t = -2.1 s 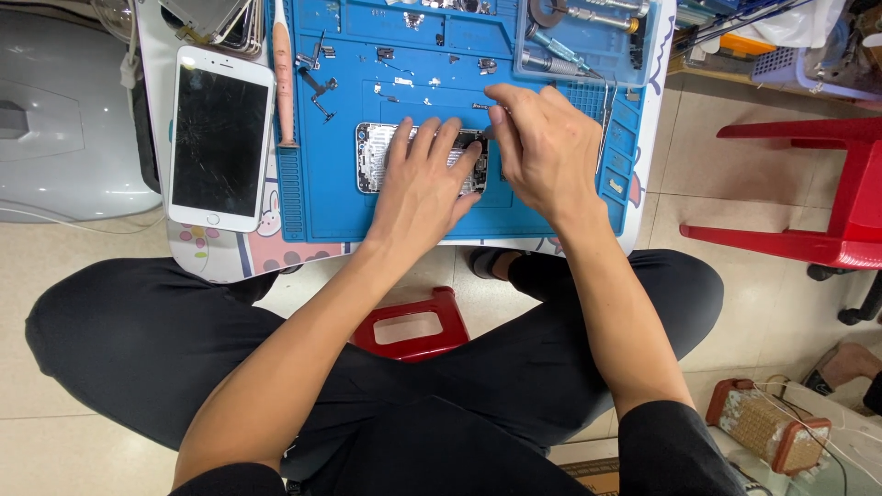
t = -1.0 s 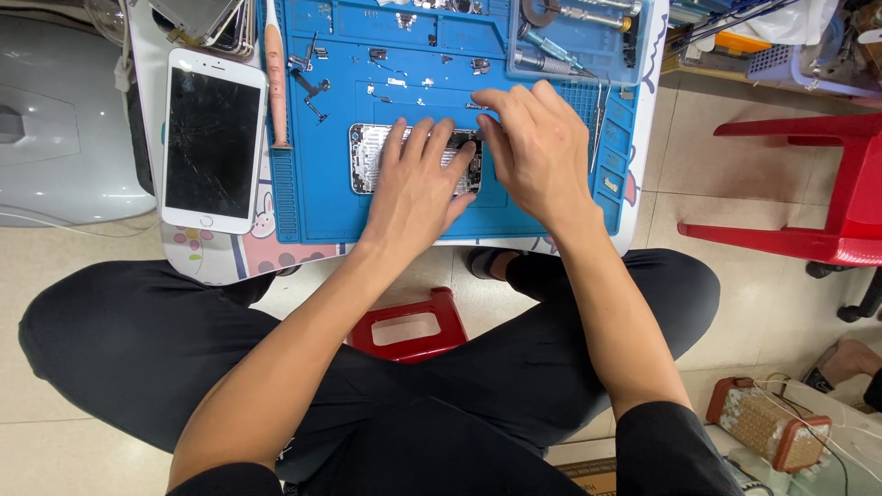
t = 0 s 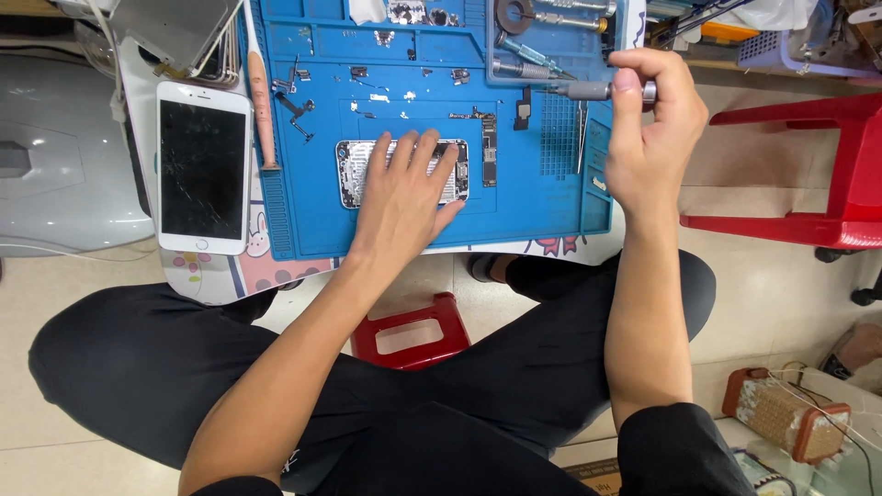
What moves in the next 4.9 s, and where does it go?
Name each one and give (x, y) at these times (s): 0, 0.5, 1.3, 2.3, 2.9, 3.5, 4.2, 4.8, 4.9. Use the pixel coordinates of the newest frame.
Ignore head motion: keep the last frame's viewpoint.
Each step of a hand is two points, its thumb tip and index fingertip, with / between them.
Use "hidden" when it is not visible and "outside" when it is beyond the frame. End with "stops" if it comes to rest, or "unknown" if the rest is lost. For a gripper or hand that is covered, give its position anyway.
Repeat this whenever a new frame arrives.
silver precision screwdriver: (601, 91) (596, 77) (512, 124) (490, 131) (483, 140) (474, 143) (466, 140) (471, 136) (474, 134)
right hand: (628, 71)/(613, 60) (604, 75)/(600, 58) (500, 116)/(502, 124) (473, 133)/(467, 129) (464, 134)/(467, 131) (460, 133)/(453, 120) (463, 123)/(466, 120) (482, 130)/(464, 114) (464, 130)/(465, 115)

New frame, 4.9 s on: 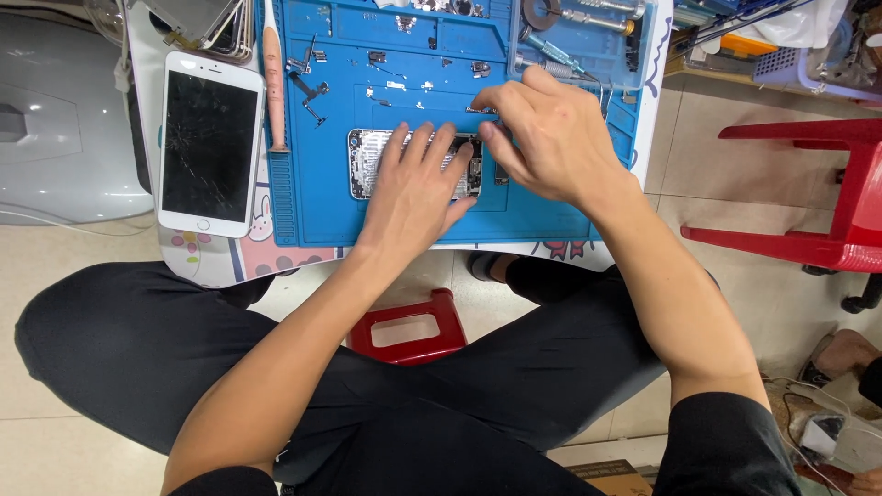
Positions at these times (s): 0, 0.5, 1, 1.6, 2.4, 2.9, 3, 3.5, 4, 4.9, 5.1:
silver precision screwdriver: (495, 127) hidden hidden (488, 137) (485, 134) (489, 136) (490, 132) (489, 134) (494, 132) (505, 127) (540, 105)
right hand: (485, 122)/(486, 107) (469, 125)/(479, 111) (471, 121)/(488, 117) (485, 133)/(484, 130) (469, 127)/(490, 116) (484, 133)/(489, 124) (477, 127)/(501, 125) (476, 140)/(491, 113) (482, 120)/(487, 117) (487, 133)/(496, 111) (527, 106)/(531, 102)

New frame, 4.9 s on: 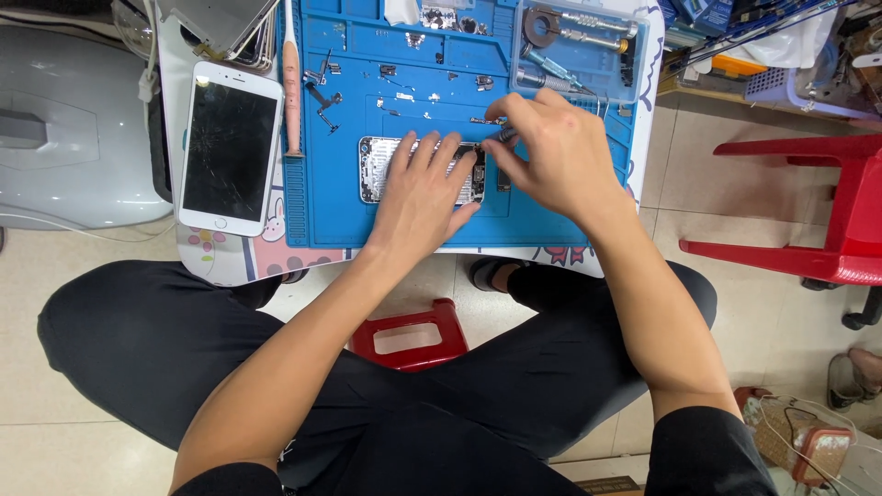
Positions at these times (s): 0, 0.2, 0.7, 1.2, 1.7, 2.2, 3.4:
silver precision screwdriver: (507, 134) (540, 114) (593, 58) (588, 59) (579, 67) stops
left hand: (479, 203)/(470, 151) (479, 204)/(470, 150) (481, 203)/(470, 150) (470, 205)/(459, 147) (467, 205)/(449, 149) (457, 208)/(449, 161) (449, 213)/(444, 165)
right hand: (490, 141)/(498, 121) (528, 116)/(531, 112) (588, 64)/(590, 54) (586, 65)/(590, 57) (529, 117)/(526, 111) (471, 169)/(459, 157) (465, 169)/(457, 153)

